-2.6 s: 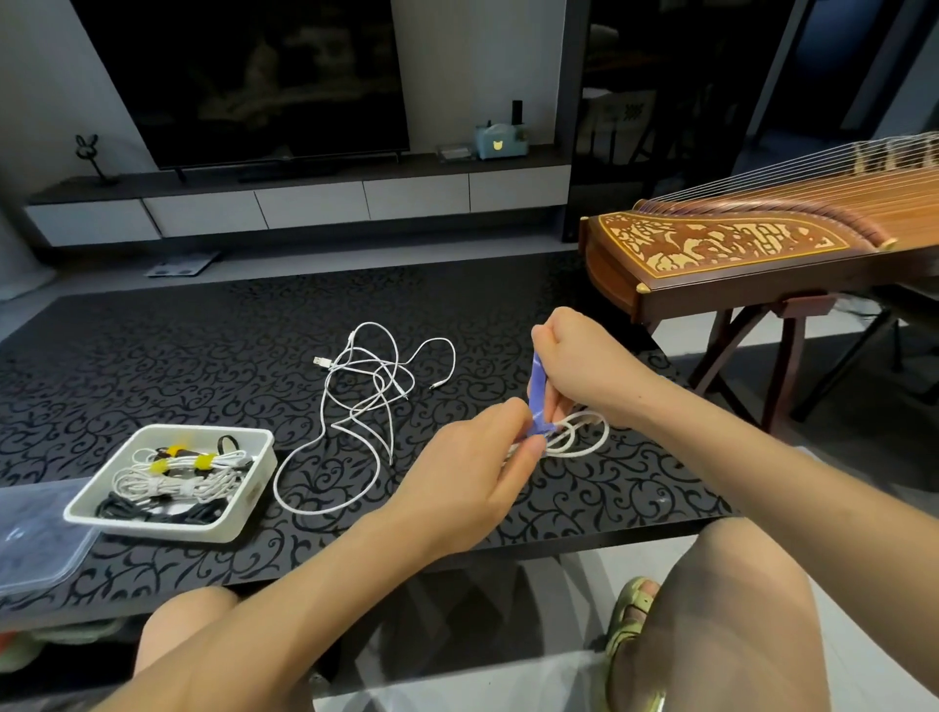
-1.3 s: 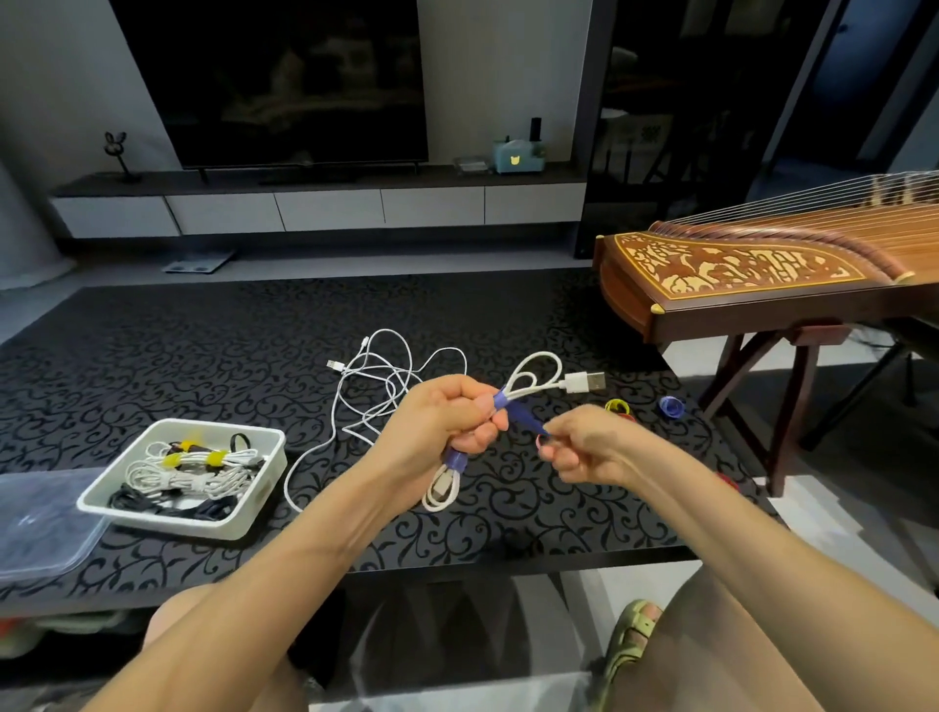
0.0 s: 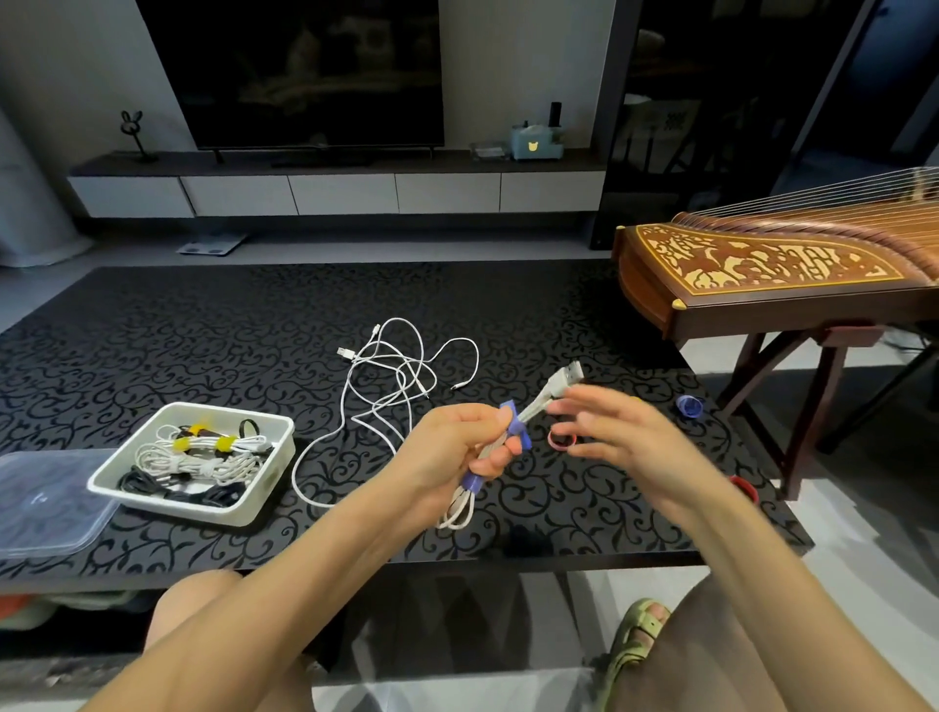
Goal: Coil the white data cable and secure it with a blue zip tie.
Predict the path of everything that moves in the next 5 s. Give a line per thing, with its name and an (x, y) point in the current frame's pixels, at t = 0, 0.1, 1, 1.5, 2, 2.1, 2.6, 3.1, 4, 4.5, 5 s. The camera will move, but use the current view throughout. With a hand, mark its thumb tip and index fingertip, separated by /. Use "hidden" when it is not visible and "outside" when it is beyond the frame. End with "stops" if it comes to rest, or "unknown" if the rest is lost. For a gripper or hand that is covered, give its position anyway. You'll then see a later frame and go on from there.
white data cable bundle with blue ties: hidden hidden (486, 449) hidden (489, 464) hidden hidden hidden (115, 456) (158, 465) (65, 436)
blue cable tie: (515, 424) (524, 426) (505, 443) (506, 439) (518, 424) (517, 420) (530, 398) (532, 420) (116, 442) (126, 451) (138, 460)
white USB data cable: (352, 418) (352, 418) (352, 418) (352, 418) (352, 418) (352, 418) (352, 418) (352, 418) (352, 418) (352, 418) (402, 376)
left hand: (514, 413)/(521, 436) (516, 410)/(525, 429) (495, 445)/(500, 452) (515, 434)/(502, 451) (520, 423)/(518, 443) (520, 425)/(518, 440) (507, 412)/(524, 403) (503, 433)/(523, 403) (174, 453)/(174, 466) (191, 458)/(179, 449) (369, 382)/(378, 415)
right hand: (576, 418)/(554, 392) (538, 432)/(513, 404) (515, 443)/(508, 465) (633, 377)/(613, 391) (533, 413)/(525, 436) (534, 418)/(528, 450) (521, 403)/(514, 424) (539, 405)/(549, 379) (298, 423)/(299, 426) (367, 423)/(362, 434) (419, 351)/(415, 348)

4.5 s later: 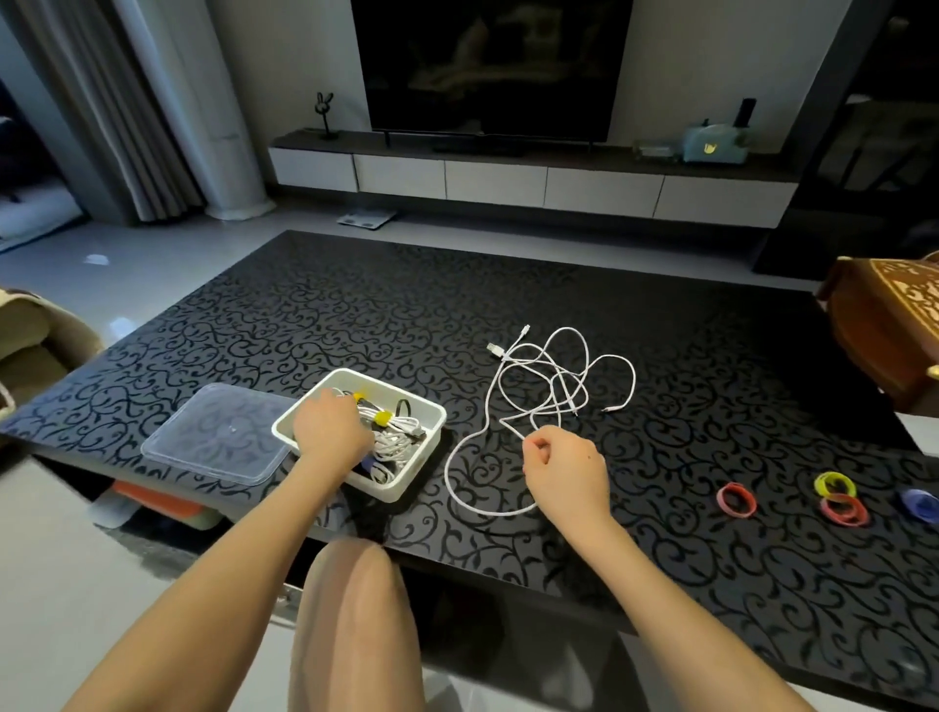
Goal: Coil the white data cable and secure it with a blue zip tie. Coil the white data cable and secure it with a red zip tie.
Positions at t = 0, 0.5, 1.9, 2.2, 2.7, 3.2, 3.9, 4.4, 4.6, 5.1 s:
white data cable bundle with blue ties: (359, 443) (376, 512) stops
white USB data cable: (506, 426) (571, 393) (893, 23) (773, 135) (818, 11) (624, 304) (705, 303) (723, 325) (714, 322) (622, 231)
left hand: (357, 428)/(348, 415) (541, 394)/(542, 430) (777, 82)/(688, 150) (839, 74)/(708, 142) (621, 114)/(675, 133) (542, 106)/(544, 112) (808, 233)/(749, 305) (748, 309)/(812, 291) (748, 314)/(796, 311) (616, 140)/(640, 170)
right hand: (532, 437)/(523, 447) (599, 372)/(591, 366) (860, 32)/outside (773, 140)/(732, 185) (915, 130)/(864, 176) (699, 335)/(685, 366) (769, 233)/(738, 261) (766, 188)/(773, 230) (753, 189)/(763, 234) (705, 333)/(597, 368)

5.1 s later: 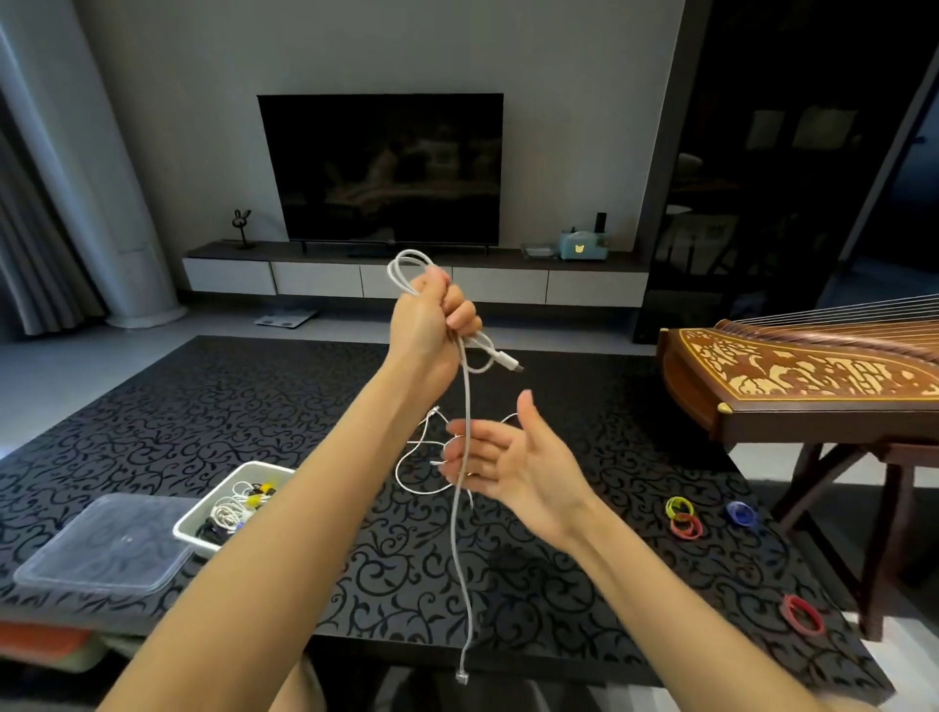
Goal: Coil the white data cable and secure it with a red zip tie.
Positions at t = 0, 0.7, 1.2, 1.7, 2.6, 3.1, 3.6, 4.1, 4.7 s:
white USB data cable: (452, 326) (466, 428) (487, 438) (499, 431) (508, 441) (554, 450) (501, 519) (510, 526) (523, 525)
red cable tie: (606, 530) (606, 530) (606, 530) (606, 530) (606, 530) (606, 530) (596, 541) (562, 514) (562, 462)
left hand: (437, 269)/(448, 289) (517, 370)/(502, 420) (506, 419)/(510, 430) (516, 399)/(541, 410) (515, 439)/(543, 429) (562, 438)/(555, 468) (517, 455)/(519, 487) (559, 491)/(551, 520) (556, 516)/(559, 520)
right hand: (509, 391)/(447, 426) (525, 366)/(533, 372) (527, 334)/(519, 343) (514, 362)/(511, 379) (513, 396)/(514, 373) (567, 401)/(563, 436) (595, 543)/(599, 548) (572, 525)/(566, 527) (568, 480)/(564, 477)

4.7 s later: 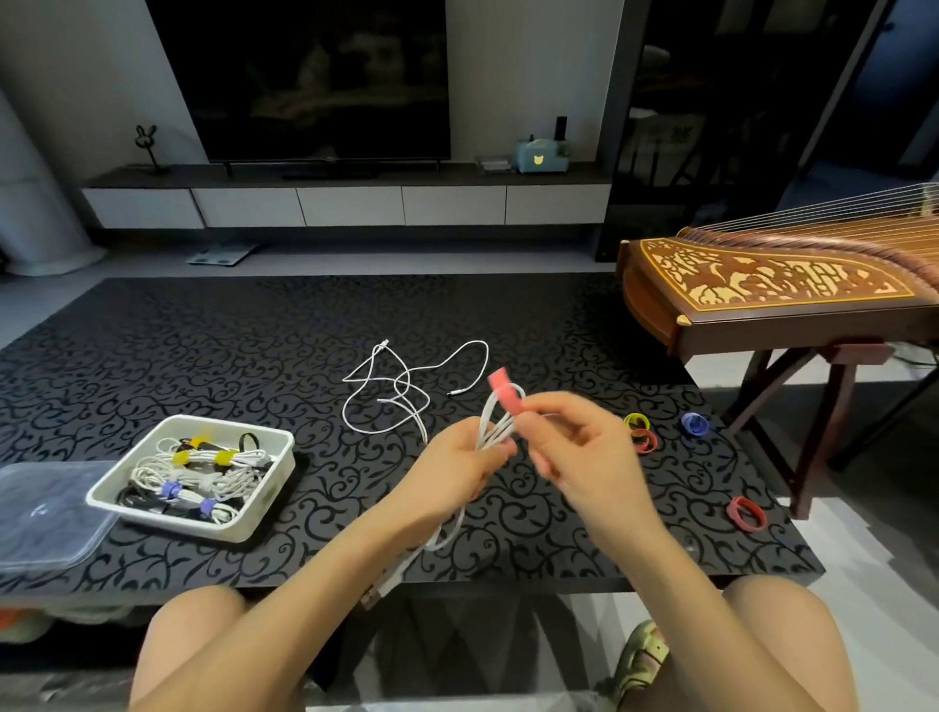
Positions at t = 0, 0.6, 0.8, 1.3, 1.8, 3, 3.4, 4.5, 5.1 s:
white USB data cable: (469, 462) (474, 437) (481, 434) (521, 496) (513, 509) (503, 524) (502, 496) (506, 504) (504, 492)
red cable tie: (506, 393) (494, 431) (490, 430) (524, 477) (526, 482) (523, 485) (515, 461) (506, 448) (538, 443)
left hand: (505, 449)/(508, 454) (474, 380)/(471, 412) (483, 381)/(478, 426) (529, 463)/(506, 489) (520, 479)/(488, 504) (522, 488)/(495, 511) (507, 465)/(487, 493) (532, 480)/(528, 489) (543, 444)/(537, 444)
right hand: (514, 413)/(508, 410) (506, 455)/(524, 425) (517, 467)/(519, 474) (548, 456)/(525, 441) (559, 460)/(531, 448) (524, 485)/(521, 456) (529, 421)/(543, 417) (489, 440)/(491, 402) (533, 419)/(540, 384)

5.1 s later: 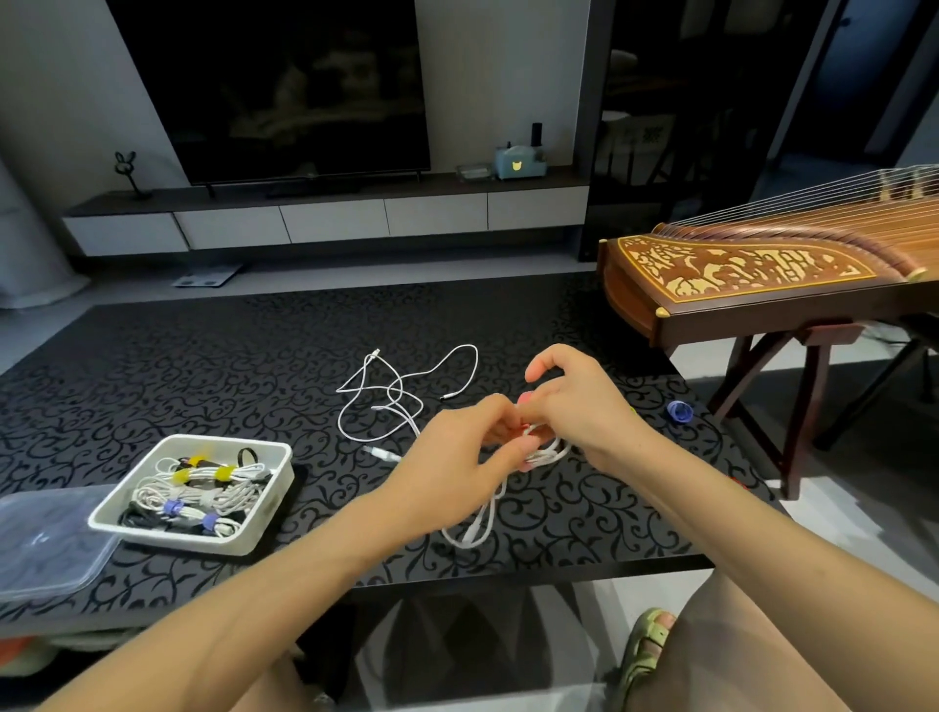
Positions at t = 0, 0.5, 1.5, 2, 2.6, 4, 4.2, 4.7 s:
white USB data cable: (496, 482) (527, 459) (475, 433) (490, 438) (511, 445) (514, 432) (456, 409) (534, 429)
red cable tie: (525, 433) (545, 430) (506, 399) (521, 406) (534, 397) (537, 431) (535, 446) (569, 438)
left hand: (530, 434)/(524, 434) (533, 400)/(529, 422) (492, 398)/(495, 401) (505, 416)/(512, 429) (530, 401)/(526, 412) (497, 442)/(529, 440) (507, 431)/(527, 434) (522, 449)/(517, 481)
right hand: (520, 412)/(525, 379) (547, 406)/(562, 387) (531, 409)/(535, 425) (514, 392)/(512, 411) (554, 395)/(527, 366) (532, 407)/(523, 433) (518, 432)/(523, 449) (566, 431)/(568, 425)

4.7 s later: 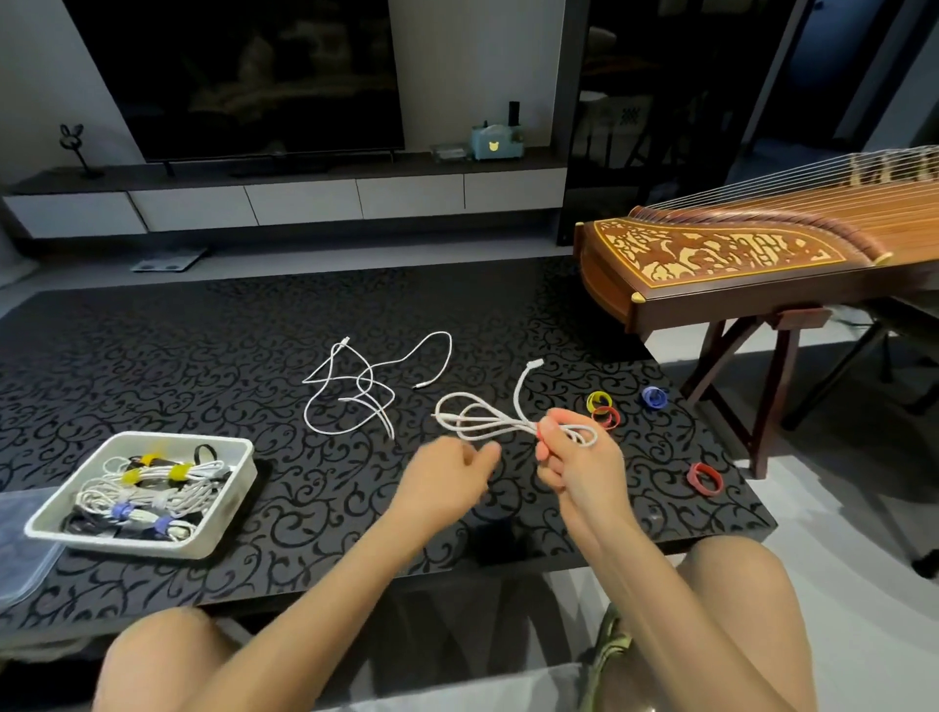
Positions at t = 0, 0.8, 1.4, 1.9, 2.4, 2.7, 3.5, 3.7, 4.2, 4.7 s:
white USB data cable: (506, 421) (540, 430) (508, 415) (476, 451) (461, 469) (459, 491) (425, 443) (446, 418) (468, 420) (481, 476)
red cable tie: (543, 430) (555, 469) (518, 448) (471, 489) (483, 507) (478, 532) (408, 503) hidden hidden hidden
red cable tie: (606, 417) (606, 417) (603, 419) (521, 435) (511, 398) (522, 398) (469, 409) (458, 403) (467, 430) (489, 466)
left hand: (494, 442)/(489, 474) (569, 404)/(554, 403) (537, 376)/(516, 382) (519, 411)/(502, 428) (478, 407)/(479, 418) (481, 412)/(476, 430) (463, 430)/(463, 429) (463, 450)/(479, 437) (446, 379)/(453, 417) (502, 417)/(486, 464)
right hand: (539, 423)/(542, 416) (551, 470)/(555, 457) (601, 423)/(610, 410) (529, 426)/(524, 430) (544, 374)/(531, 375) (568, 336)/(558, 341) (466, 423)/(467, 407) (456, 414)/(459, 421) (458, 449)/(457, 466) (502, 479)/(489, 472)

